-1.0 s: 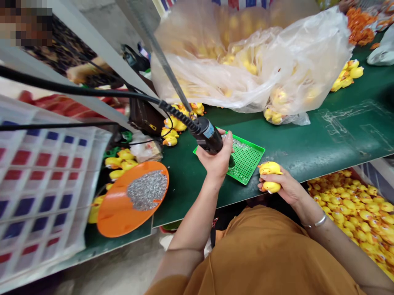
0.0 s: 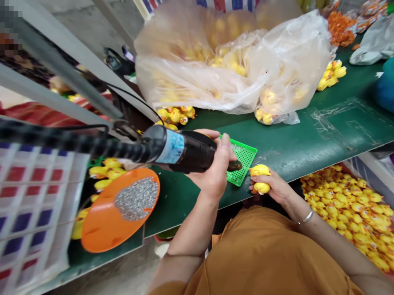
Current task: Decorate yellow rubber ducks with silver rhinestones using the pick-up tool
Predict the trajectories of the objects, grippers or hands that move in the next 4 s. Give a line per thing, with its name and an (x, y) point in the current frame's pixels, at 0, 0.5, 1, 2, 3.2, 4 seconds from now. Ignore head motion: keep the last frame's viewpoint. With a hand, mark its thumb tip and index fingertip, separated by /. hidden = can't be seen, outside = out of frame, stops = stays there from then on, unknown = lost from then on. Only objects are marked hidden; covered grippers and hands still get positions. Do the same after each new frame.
black corded electric screwdriver: (191, 152) (222, 153) (234, 141) (211, 141) (208, 153) (208, 157)
yellow rubber duck: (260, 179) (263, 178) (264, 179) hidden (266, 171) (266, 167)
left hand: (229, 134)/(219, 137) (260, 140)/(247, 140) (275, 131)/(257, 134) (251, 124)/(237, 129) (230, 145)/(223, 146) (261, 140)/(245, 140)

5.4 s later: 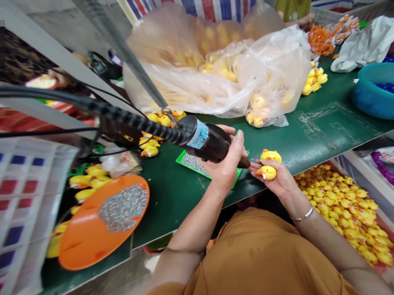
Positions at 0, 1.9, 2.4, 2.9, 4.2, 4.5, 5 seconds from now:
black corded electric screwdriver: (211, 143) hidden (193, 123) (195, 121) (201, 118) (194, 116) (188, 104)
yellow rubber duck: (269, 164) (260, 163) (284, 153) hidden hidden hidden hidden
small clear plastic bag of ducks: (277, 80) (277, 80) (277, 80) (277, 80) (269, 85) (267, 90) (272, 88)
right hand: (258, 162)/(260, 159) (249, 163)/(251, 161) (275, 151)/(280, 148) unknown

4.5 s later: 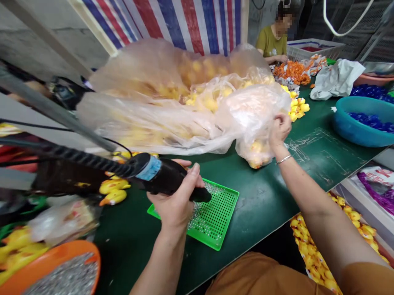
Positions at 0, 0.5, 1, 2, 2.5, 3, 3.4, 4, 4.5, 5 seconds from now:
black corded electric screwdriver: (166, 176) (158, 164) (178, 178) (182, 199) (159, 196) (154, 208) (154, 209) (156, 208) (122, 244) (156, 227)
yellow rubber duck: hidden hidden hidden (246, 198) (251, 197) (250, 201) (252, 204) (249, 220) (248, 222) (251, 213)
left hand: (199, 165)/(189, 165) (192, 154)/(184, 154) (212, 167)/(202, 166) (217, 191)/(207, 190) (190, 181)/(183, 184) (185, 194)/(177, 195) (185, 193)/(176, 195) (185, 192)/(177, 194) (174, 210)/(166, 211) (202, 200)/(192, 203)
right hand: (273, 123)/(269, 119) (288, 118)/(291, 113) unknown

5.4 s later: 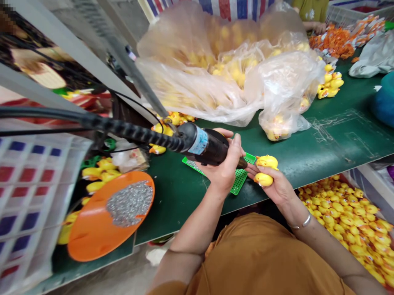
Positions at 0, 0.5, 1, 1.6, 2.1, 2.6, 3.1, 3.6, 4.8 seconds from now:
black corded electric screwdriver: (210, 146) (210, 147) (212, 142) (228, 135) (222, 132) (223, 133) (224, 136) (220, 144) (182, 146)
yellow rubber duck: (266, 170) (266, 171) (268, 168) (266, 167) (265, 168) (264, 169) (264, 172) (261, 173) (245, 168)
left hand: (240, 134)/(231, 136) (240, 135)/(232, 137) (247, 129)/(238, 129) (261, 126)/(251, 126) (258, 123)/(249, 125) (258, 121)/(249, 124) (263, 125)/(252, 132) (261, 129)/(247, 138) (203, 136)/(195, 138)
right hand: (257, 167)/(255, 163) (257, 168)/(254, 162) (259, 165)/(260, 164) (256, 165)/(256, 164) (255, 167)/(255, 166) (254, 168)/(253, 167) (253, 173)/(252, 174) (251, 174)/(249, 175) (236, 169)/(237, 166)

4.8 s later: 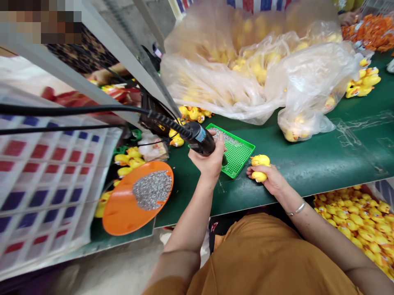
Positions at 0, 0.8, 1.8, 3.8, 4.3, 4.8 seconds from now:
black corded electric screwdriver: (203, 141) (198, 141) (220, 145) (201, 136) (177, 132) (213, 133)
left hand: (223, 132)/(215, 134) (223, 131)/(215, 133) (253, 134)/(243, 134) (226, 136)/(222, 136) (206, 128)/(199, 129) (239, 132)/(229, 134)
right hand: (250, 168)/(251, 165) (252, 165)/(254, 161) (254, 161)/(255, 156) unknown

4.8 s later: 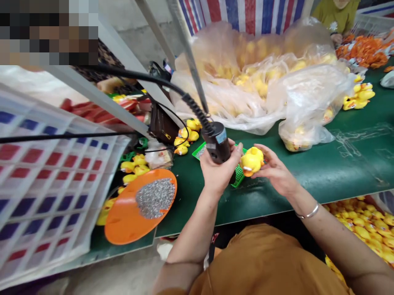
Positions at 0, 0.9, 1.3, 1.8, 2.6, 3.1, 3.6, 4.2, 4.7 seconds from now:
black corded electric screwdriver: (219, 145) (214, 158) (210, 157) (220, 170) (228, 159) (242, 141) (230, 143) (211, 158) (208, 159)
yellow rubber duck: (252, 161) (269, 178) (265, 178) (271, 173) (269, 170) (270, 165) (266, 163) (264, 170) (265, 173)
left hand: (243, 144)/(234, 146) (235, 152)/(228, 152) (236, 149)/(228, 150) (261, 161)/(249, 155) (264, 149)/(253, 147) (279, 137)/(263, 144) (261, 134)/(247, 137) (233, 152)/(225, 153) (232, 151)/(224, 152)
right hand: (257, 168)/(253, 147) (269, 179)/(259, 168) (263, 179)/(260, 172) (268, 170)/(266, 165) (261, 165)/(263, 163) (259, 164)/(258, 155) (257, 162)/(260, 156) (254, 169)/(258, 162) (255, 172)/(258, 164)

